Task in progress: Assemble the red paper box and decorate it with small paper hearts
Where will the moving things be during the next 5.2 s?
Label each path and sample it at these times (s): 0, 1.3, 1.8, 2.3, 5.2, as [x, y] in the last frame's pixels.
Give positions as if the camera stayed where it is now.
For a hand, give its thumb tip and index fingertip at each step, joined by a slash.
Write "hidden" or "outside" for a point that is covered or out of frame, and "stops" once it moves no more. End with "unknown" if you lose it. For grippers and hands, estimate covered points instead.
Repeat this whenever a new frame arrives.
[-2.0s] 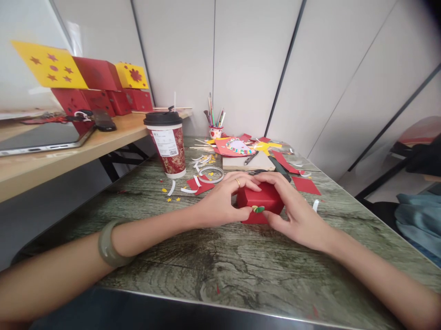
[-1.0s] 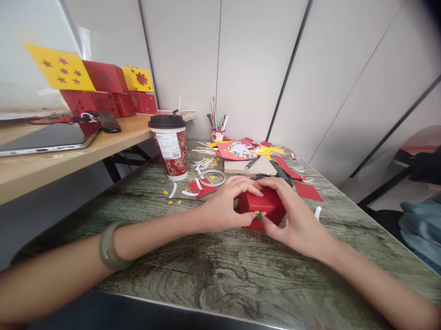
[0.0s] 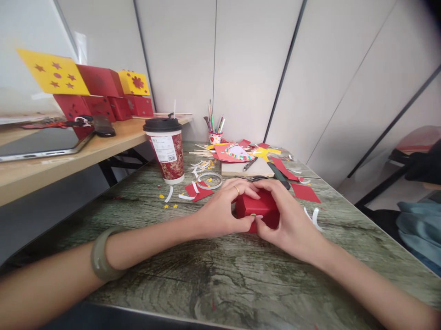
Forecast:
red paper box: [257, 209] [258, 209] [258, 210] [246, 198] [246, 198]
red card with an arch of colorful hearts: [234, 152] [234, 152] [234, 152] [234, 152] [289, 120]
left hand: [254, 222]/[260, 202] [249, 221]/[260, 202] [250, 221]/[260, 200] [199, 161]/[215, 156] [240, 133]/[246, 124]
right hand: [262, 218]/[252, 189] [267, 224]/[251, 190] [266, 222]/[250, 189] [274, 210]/[266, 175] [273, 156]/[275, 169]

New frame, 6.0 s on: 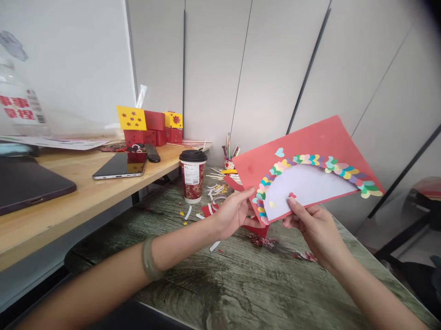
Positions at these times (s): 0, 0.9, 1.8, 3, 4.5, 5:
red card with an arch of colorful hearts: [303, 171] [321, 137] [285, 221] [288, 229] [284, 228] [290, 231]
left hand: [255, 189]/[268, 197] [276, 200]/[279, 213] [289, 219]/[284, 248] [286, 246]/[297, 262] [282, 251]/[287, 270] [288, 259]/[303, 269]
right hand: [287, 200]/[284, 218] [308, 251]/[316, 243] [293, 241]/[287, 240] [297, 255]/[291, 248] [294, 247]/[291, 259] [303, 240]/[300, 248]

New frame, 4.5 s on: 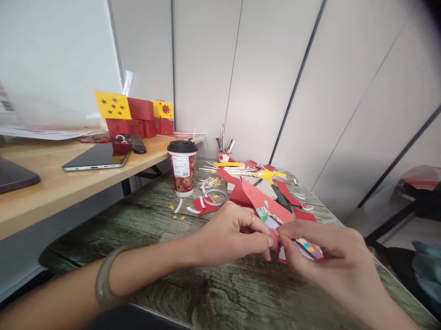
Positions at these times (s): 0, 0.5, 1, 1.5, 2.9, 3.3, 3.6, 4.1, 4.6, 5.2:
red card with an arch of colorful hearts: [274, 218] [280, 222] [285, 198] [238, 165] [226, 178] stops
small pink paper heart: hidden [289, 229] [312, 210] [275, 218] [251, 243] stops
thin roll of white tape: [215, 197] [215, 197] hidden hidden hidden hidden [233, 169] [266, 169] [288, 217] [286, 222]
left hand: [271, 243]/[276, 262] [277, 251]/[291, 261] [252, 179]/[266, 178] [239, 166]/[243, 170] [206, 200]/[212, 203] [211, 192]/[213, 193] [228, 174]/[228, 173] [259, 187]/[262, 186] [274, 223]/[279, 228] [278, 241]/[279, 244]
right hand: [284, 238]/[281, 251] [294, 230]/[290, 239] [313, 212]/[306, 212] [281, 218]/[278, 225] [258, 247]/[255, 250] [259, 248]/[252, 248] [261, 249]/[249, 249] [277, 234]/[264, 224] [274, 235]/[268, 226] [277, 238]/[274, 202]

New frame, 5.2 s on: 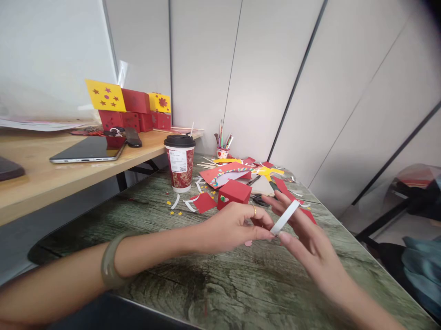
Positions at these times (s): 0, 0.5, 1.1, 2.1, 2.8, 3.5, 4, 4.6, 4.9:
thin roll of white tape: [285, 218] [277, 216] [312, 204] [294, 220] [307, 222] [323, 224] [293, 227] [297, 225] [295, 222]
left hand: [276, 236]/[277, 240] [272, 226]/[280, 214] [230, 189]/[243, 173] [282, 233]/[287, 208] [272, 198]/[268, 195] [273, 215]/[268, 214] [275, 217]/[279, 226] [260, 206]/[259, 209] [247, 246]/[243, 244]
right hand: [275, 234]/[273, 197] [272, 244]/[263, 240] [284, 210]/[277, 202] [269, 235]/[265, 245] unknown

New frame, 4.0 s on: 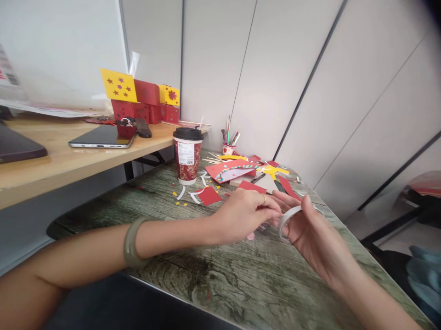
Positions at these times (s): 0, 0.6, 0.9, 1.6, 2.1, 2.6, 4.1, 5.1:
small pink paper heart: [251, 237] [251, 237] [255, 231] [265, 218] [268, 220] [266, 221] [261, 201] [240, 247]
thin roll of white tape: [298, 224] [302, 222] [300, 220] [307, 224] [307, 224] [306, 225] [334, 253] hidden
left hand: [281, 213]/[283, 222] [266, 201]/[265, 204] [250, 240]/[245, 238] [267, 219]/[268, 228] [267, 224]/[269, 227] [267, 223]/[270, 214] [259, 203]/[261, 201] [239, 239]/[241, 240]
right hand: [300, 197]/[274, 192] [286, 207]/[284, 211] [284, 205]/[281, 210] [274, 218]/[278, 223] [272, 221]/[276, 223] [271, 220]/[277, 225] [291, 232]/[283, 238] unknown

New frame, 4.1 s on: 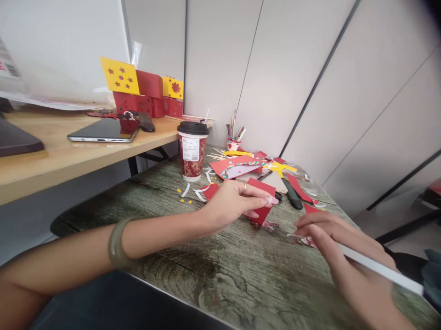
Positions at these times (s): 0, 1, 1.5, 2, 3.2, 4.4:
small pink paper heart: [273, 201] [248, 248] stops
thin roll of white tape: [362, 264] hidden hidden [295, 231] stops
left hand: [273, 203]/[273, 201] [248, 241]/[250, 241] [226, 174]/[228, 175] [234, 168]/[235, 170] [244, 172]/[243, 174] [238, 167]/[239, 173]

